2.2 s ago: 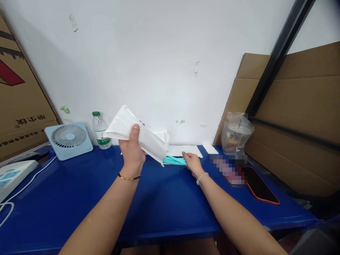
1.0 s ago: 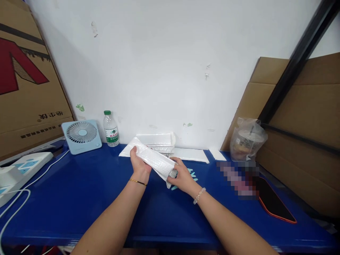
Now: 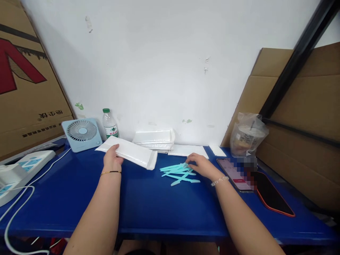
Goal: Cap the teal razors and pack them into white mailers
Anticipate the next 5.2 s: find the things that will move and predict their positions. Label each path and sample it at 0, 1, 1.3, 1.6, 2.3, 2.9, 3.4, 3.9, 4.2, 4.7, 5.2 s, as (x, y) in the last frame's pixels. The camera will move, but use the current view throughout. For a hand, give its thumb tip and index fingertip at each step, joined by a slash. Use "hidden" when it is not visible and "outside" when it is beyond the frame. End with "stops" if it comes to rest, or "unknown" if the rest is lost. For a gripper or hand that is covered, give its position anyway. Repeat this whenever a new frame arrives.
white bubble mailer: (129, 152) (125, 160) stops
left hand: (121, 145)/(116, 143) (177, 169)/(178, 169) (172, 167)/(174, 166) (176, 172)/(174, 169) (172, 169)/(171, 168) (178, 176)/(175, 174) (173, 171)/(172, 168) (173, 172)/(171, 171) (179, 176)/(176, 173) (175, 169)/(174, 171) (178, 178)/(176, 175)
right hand: (190, 165)/(186, 164) (189, 168)/(187, 168) (190, 167)/(189, 167) (188, 174)/(188, 170) (193, 168)/(194, 167) (194, 179)/(195, 178) (190, 173)/(191, 171) (195, 171)/(195, 170) (199, 185)/(198, 182) (194, 171)/(193, 171) (189, 181)/(189, 178)

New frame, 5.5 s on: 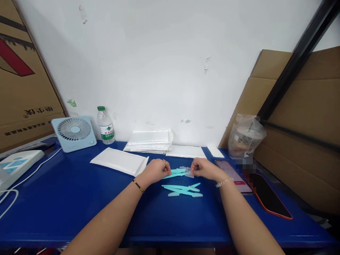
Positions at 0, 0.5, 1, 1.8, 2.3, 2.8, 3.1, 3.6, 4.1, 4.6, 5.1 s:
bunch of teal razors: (180, 183) (180, 183) (180, 183) (180, 183) (180, 183) (172, 180) (173, 182) (170, 181) stops
teal razor: hidden hidden (183, 201) (183, 201) (183, 201) (183, 201) (183, 201) (177, 182) (172, 166) (170, 163) (170, 168)
teal razor: hidden hidden (184, 191) (187, 164) (173, 162) hidden hidden hidden hidden hidden hidden
left hand: (171, 174)/(169, 174) (175, 180)/(175, 172) (172, 174)/(171, 176) (177, 170)/(179, 166) (166, 166)/(164, 173) (173, 188)/(177, 175) (178, 189)/(177, 177) (177, 174)/(175, 181) (170, 167)/(169, 168) (169, 164)/(168, 165) (168, 167)/(168, 168)
right hand: (192, 175)/(192, 173) (194, 192)/(193, 187) (192, 175)/(192, 174) (181, 168)/(183, 168) (192, 162)/(193, 162) (190, 185)/(181, 170) (195, 188)/(192, 181) (187, 176)/(187, 177) (191, 158)/(191, 158) (187, 159)/(188, 162) (186, 168)/(186, 167)

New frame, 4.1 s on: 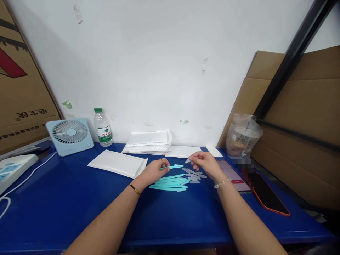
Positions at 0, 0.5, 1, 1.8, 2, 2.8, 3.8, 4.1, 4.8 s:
left hand: (170, 168)/(169, 169) (169, 165)/(168, 166) (168, 168)/(168, 169) (168, 177)/(169, 177) (166, 173)/(168, 177) (167, 173)/(169, 176) (169, 176)/(168, 179) (166, 171)/(166, 173) (171, 182)/(169, 178)
right hand: (191, 158)/(190, 159) (187, 159)/(188, 162) (186, 168)/(186, 167) (191, 167)/(188, 169) (190, 170)/(187, 171) (183, 174)/(180, 175) (191, 168)/(190, 169) (186, 171)/(185, 171) (193, 174)/(192, 174)

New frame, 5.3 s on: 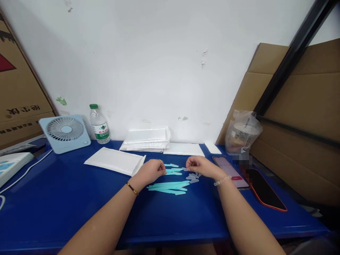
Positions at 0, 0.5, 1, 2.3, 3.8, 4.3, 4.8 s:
left hand: (166, 172)/(164, 173) (166, 172)/(164, 173) (171, 178)/(169, 173) (170, 170)/(168, 174) (171, 170)/(167, 169) (171, 170)/(168, 170) (166, 192)/(167, 188)
right hand: (188, 170)/(188, 170) (185, 170)/(185, 171) (196, 177)/(194, 175) (185, 170)/(184, 171) (190, 161)/(186, 160) (183, 166)/(181, 166) (190, 166)/(188, 166)

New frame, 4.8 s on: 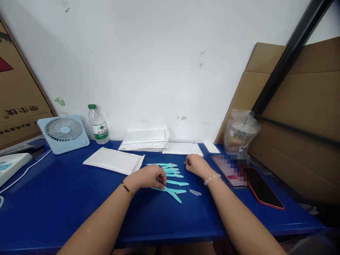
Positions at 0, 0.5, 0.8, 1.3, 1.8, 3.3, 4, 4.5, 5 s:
teal razor: (168, 190) (168, 190) (168, 190) (168, 190) (168, 190) (172, 184) (169, 164) (169, 165) (170, 161)
clear razor cap: (195, 193) (195, 193) (195, 193) (195, 193) (195, 193) (192, 192) (187, 156) (183, 160) (183, 157)
clear razor cap: (201, 173) (201, 173) (200, 173) (198, 172) (189, 167) hidden hidden hidden hidden
left hand: (164, 191)/(165, 188) (164, 164)/(162, 165) (165, 166)/(164, 167) (170, 182)/(171, 182) (168, 174)/(167, 177) (171, 187)/(172, 184) (168, 170)/(169, 170) (169, 168)/(170, 170) (168, 164)/(168, 168)
right hand: (189, 165)/(187, 165) (183, 162)/(182, 162) (177, 167)/(176, 167) (204, 174)/(201, 172) (193, 167)/(191, 168) (195, 195)/(194, 192) (190, 153)/(189, 153) (185, 155)/(187, 159) (186, 153)/(188, 157)

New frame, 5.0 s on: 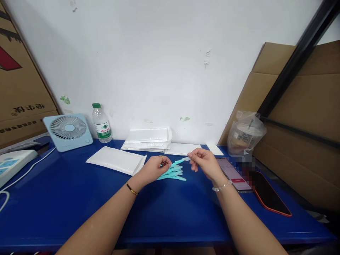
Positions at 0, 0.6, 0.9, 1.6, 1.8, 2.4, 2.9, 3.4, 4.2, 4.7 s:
white bubble mailer: (117, 161) (117, 161) (117, 161) (117, 161) (117, 161) (118, 161) (138, 165) (153, 154) (148, 152) (150, 152)
bunch of teal razors: (172, 173) (172, 173) (172, 173) (170, 172) (170, 174) (171, 166) (172, 165) (183, 142) (160, 144) (151, 145)
left hand: (171, 165)/(171, 168) (171, 166)/(171, 168) (171, 165)/(171, 168) (163, 176)/(165, 172) (166, 178)/(167, 173) (114, 172)/(137, 155) (147, 173)/(156, 161) (156, 165)/(162, 146) (158, 161)/(158, 139) (162, 160)/(159, 139)
right hand: (189, 154)/(191, 158) (187, 155)/(189, 159) (186, 156)/(188, 161) (176, 179)/(171, 170) (176, 177)/(173, 173) (180, 169)/(179, 168) (186, 167)/(181, 162) (194, 141)/(195, 140) (183, 129)/(183, 135) (174, 133)/(174, 137)

